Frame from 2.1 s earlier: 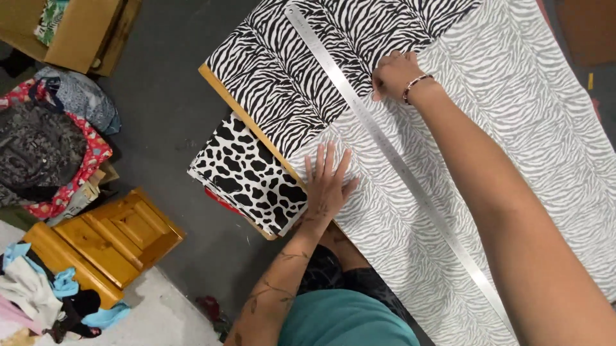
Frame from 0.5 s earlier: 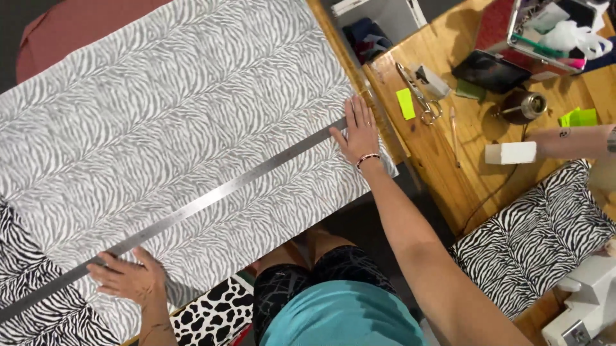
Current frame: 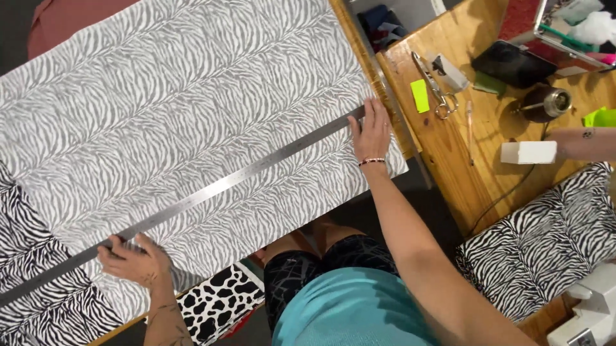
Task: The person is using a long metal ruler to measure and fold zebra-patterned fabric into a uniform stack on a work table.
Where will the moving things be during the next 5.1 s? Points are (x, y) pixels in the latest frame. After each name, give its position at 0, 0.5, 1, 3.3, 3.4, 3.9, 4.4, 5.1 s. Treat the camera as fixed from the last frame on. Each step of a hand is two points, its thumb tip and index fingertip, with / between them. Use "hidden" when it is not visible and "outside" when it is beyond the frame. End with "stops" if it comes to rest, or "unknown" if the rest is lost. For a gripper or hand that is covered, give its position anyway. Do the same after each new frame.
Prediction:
long metal ruler: (195, 200) (208, 194) (214, 188) (84, 256) (103, 246) (128, 182) (81, 65) (75, 47)
left hand: (135, 236)/(113, 238) (137, 233)/(125, 234) (139, 229)/(126, 231) (116, 240)/(84, 250) (130, 234)/(86, 248) (139, 226)/(80, 235) (139, 221)/(89, 223) (58, 86)/(9, 85)

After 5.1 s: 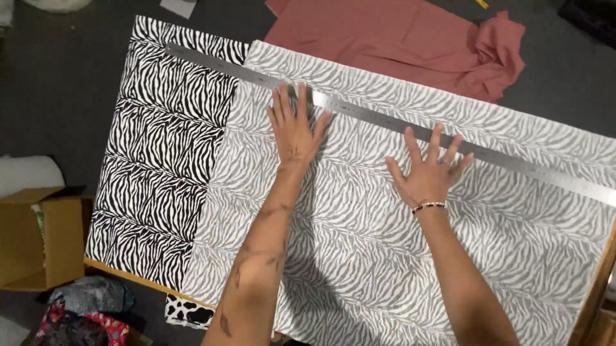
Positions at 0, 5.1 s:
long metal ruler: (385, 122) (352, 108)
left hand: (327, 115)/(300, 88) (309, 97)/(280, 79)

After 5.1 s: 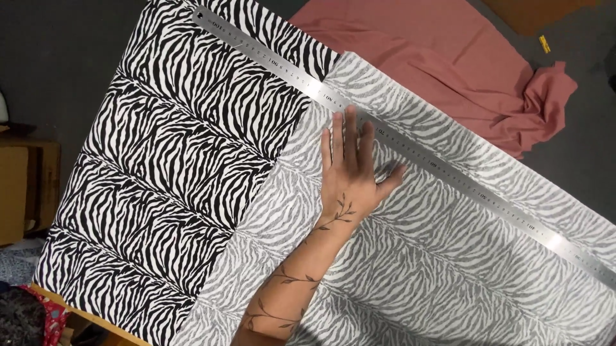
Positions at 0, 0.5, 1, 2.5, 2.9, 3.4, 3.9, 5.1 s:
long metal ruler: (409, 149) (410, 147) (414, 158) hidden (470, 149) stops
left hand: (405, 164)/(368, 124) (406, 164)/(371, 122) (411, 173)/(377, 131) outside/(395, 342) outside/(371, 333) outside outside outside

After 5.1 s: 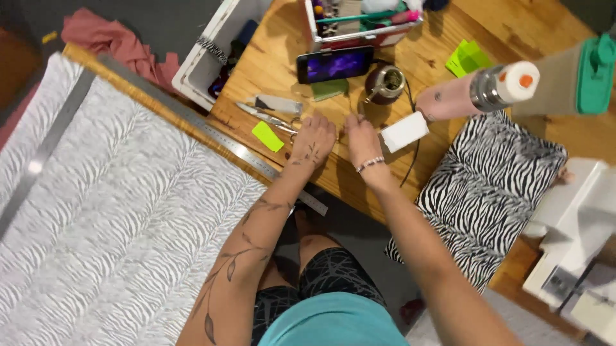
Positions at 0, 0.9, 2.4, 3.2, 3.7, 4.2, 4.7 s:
left hand: (327, 135)/(328, 136) (117, 331)/(119, 329) outside outside outside outside outside
right hand: (349, 133)/(347, 132) (114, 313)/(114, 313) outside outside (121, 326)/(118, 323) outside outside

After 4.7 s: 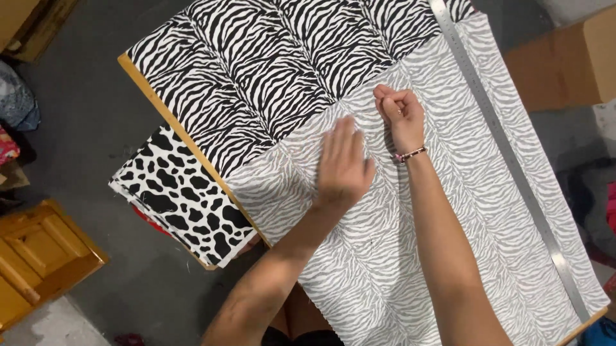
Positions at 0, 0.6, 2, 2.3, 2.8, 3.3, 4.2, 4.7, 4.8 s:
large zebra-print fabric: (385, 168) (385, 168) (385, 168) (385, 168) (385, 168) (379, 177) (396, 155) (403, 150) (402, 151)
left hand: (363, 159)/(356, 133) (371, 142)/(365, 112) (389, 154)/(361, 109) (391, 153)/(365, 107) (385, 157)/(364, 115) (380, 164)/(368, 123) (441, 123)/(444, 79) (450, 104)/(439, 65) (447, 107)/(437, 68)
right hand: (383, 100)/(385, 101) (368, 90)/(365, 88) (358, 94)/(360, 90) (357, 95)/(355, 88) (391, 172)/(392, 165) (370, 240)/(370, 237) (464, 40)/(465, 43) (441, 37)/(445, 35) (438, 39)/(443, 37)

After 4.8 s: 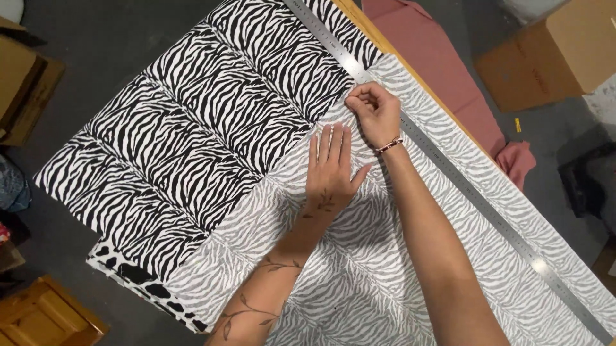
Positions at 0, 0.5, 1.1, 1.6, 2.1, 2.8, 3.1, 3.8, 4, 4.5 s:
long metal ruler: (428, 149) (428, 149) (428, 149) (417, 163) stops
large zebra-print fabric: (337, 216) (339, 211) (339, 212) (339, 212) (342, 212) (343, 213) (344, 213) (342, 211) (338, 211) (328, 229)
left hand: (372, 161)/(348, 128) (368, 161)/(343, 129) (366, 163)/(346, 129) (367, 143)/(364, 117) (394, 118)/(380, 84) (394, 120)/(379, 82) (394, 122)/(379, 81) (395, 123)/(379, 82) (395, 123)/(379, 79) (362, 160)/(355, 127)
right hand: (346, 95)/(350, 92) (350, 100)/(351, 96) (354, 98)/(354, 97) (371, 98)/(371, 96) (390, 66)/(387, 69) (396, 69)/(381, 62) (394, 60)/(383, 64) (380, 68)/(376, 71) (380, 73)/(376, 62) (375, 175)/(366, 181)

